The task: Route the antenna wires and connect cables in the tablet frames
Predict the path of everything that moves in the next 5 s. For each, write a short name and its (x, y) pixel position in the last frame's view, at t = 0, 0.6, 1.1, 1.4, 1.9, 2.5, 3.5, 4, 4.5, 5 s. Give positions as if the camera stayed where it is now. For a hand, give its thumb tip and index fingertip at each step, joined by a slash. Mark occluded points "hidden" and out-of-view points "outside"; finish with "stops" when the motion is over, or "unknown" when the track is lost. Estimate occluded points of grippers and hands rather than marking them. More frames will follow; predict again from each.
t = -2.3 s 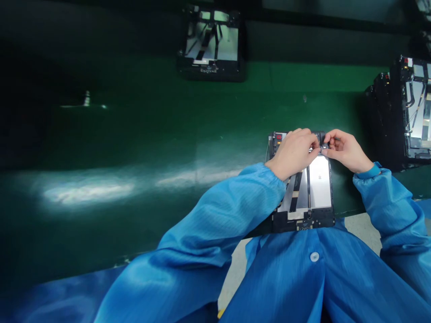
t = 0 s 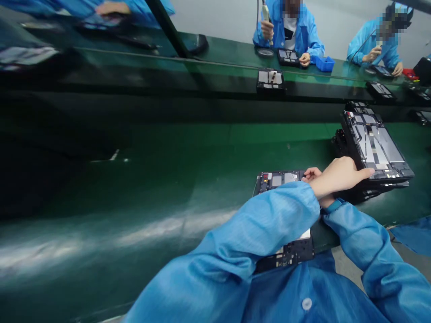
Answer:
open tablet frame: (286, 218) (286, 218) (286, 218) (286, 218) (286, 218) (286, 218) (286, 218) (286, 218) (283, 216) (248, 213)
left hand: (375, 171)/(358, 182) (253, 214)/(253, 223) (255, 224)/(255, 211) (262, 234)/(258, 222) (261, 226)/(253, 219) (261, 221)/(251, 215) (260, 211)/(252, 202) (266, 193)/(254, 191) (264, 191)/(259, 192) (226, 195)/(224, 179)

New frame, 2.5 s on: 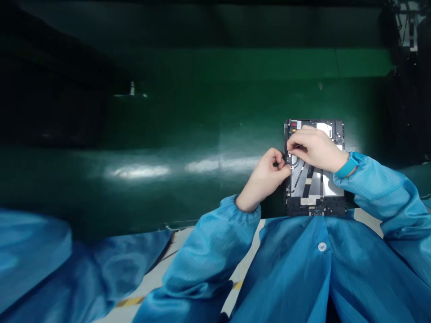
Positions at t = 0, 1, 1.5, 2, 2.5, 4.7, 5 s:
open tablet frame: (315, 169) (315, 169) (315, 169) (314, 168) (276, 160) hidden hidden
left hand: (289, 169)/(279, 162) (288, 159)/(279, 149) (293, 141)/(280, 137) (290, 139)/(285, 140) (252, 138)/(246, 121) unknown
right hand: (292, 148)/(289, 154) (294, 138)/(289, 138) (299, 137)/(293, 135) (324, 134)/(328, 116) (315, 141)/(316, 117) (340, 89)/(336, 88) (337, 104)/(336, 96)

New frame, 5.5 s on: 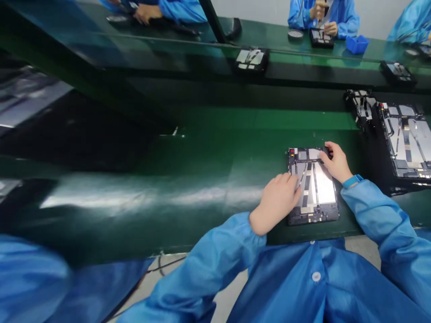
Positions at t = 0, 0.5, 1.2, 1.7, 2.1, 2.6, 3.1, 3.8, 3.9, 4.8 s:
open tablet frame: (312, 185) (309, 186) (309, 186) (309, 186) (309, 186) (309, 186) (309, 186) (300, 191) stops
left hand: (297, 189)/(296, 184) (289, 186)/(289, 190) (288, 167)/(287, 166) (290, 172)/(287, 167) (289, 171)/(286, 166) (287, 169)/(287, 167) (287, 163)/(287, 168) (282, 164)/(283, 167) (280, 163)/(281, 167) (289, 181)/(290, 177)
right hand: (320, 152)/(322, 145) (300, 150)/(299, 152) (306, 166)/(304, 169) (304, 175)/(304, 178) (303, 175)/(304, 178) (304, 175)/(303, 177) (307, 174)/(303, 175) (304, 186)/(305, 184) (307, 181)/(307, 178) (316, 172)/(321, 170)

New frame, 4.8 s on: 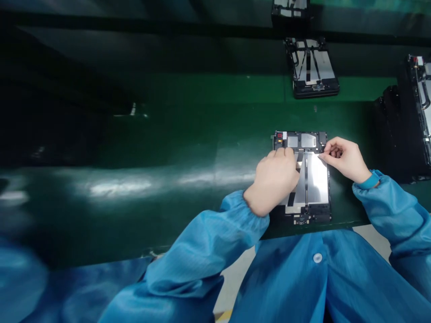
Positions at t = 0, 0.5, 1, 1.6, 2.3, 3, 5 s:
open tablet frame: (312, 67) (312, 67) (312, 67) (312, 67) (312, 67) (312, 67) (250, 42)
left hand: (287, 167)/(288, 162) (304, 155)/(306, 153) (312, 151)/(314, 155) (322, 150)/(322, 152) (318, 147)/(316, 151) (272, 151)/(272, 157) (247, 66)/(242, 60)
right hand: (319, 156)/(324, 153) (321, 154)/(329, 151) (321, 155)/(331, 152) (319, 147)/(331, 144) (318, 150)/(326, 143) (325, 142)/(332, 138) (261, 191)/(268, 182)

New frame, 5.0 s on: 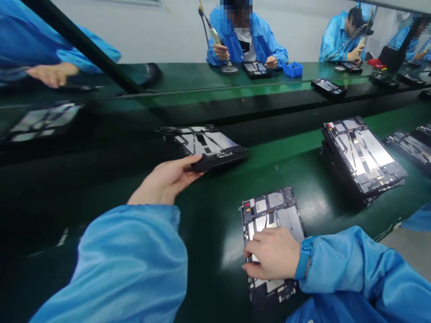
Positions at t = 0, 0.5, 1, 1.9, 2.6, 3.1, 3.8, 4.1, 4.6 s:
open tablet frame: (205, 146) (366, 141) (360, 151) stops
left hand: (207, 158)/(201, 157) (369, 166)/(356, 168) (318, 182)/(310, 186) (243, 237)/(244, 239) (258, 270)/(251, 262) (254, 259)/(242, 258) (250, 258)/(239, 252) (251, 247)/(237, 245) (250, 248)/(239, 239)

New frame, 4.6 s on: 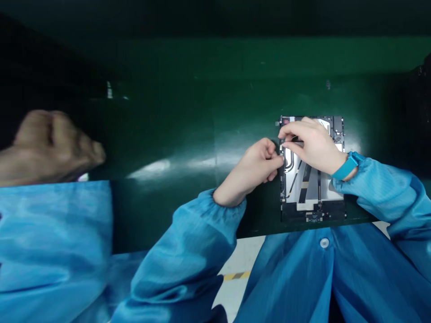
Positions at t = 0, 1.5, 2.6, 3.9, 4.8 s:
open tablet frame: (312, 169) (311, 174) (114, 133) hidden hidden
open tablet frame: outside outside outside (318, 174) (327, 175)
left hand: (282, 165)/(273, 153) (287, 135)/(281, 139) (257, 105)/(258, 89) (297, 206)/(293, 174) (290, 138)/(291, 141)
right hand: (287, 141)/(279, 142) (330, 140)/(340, 108) (342, 173)/(343, 159) (348, 183)/(351, 170) (326, 138)/(330, 145)

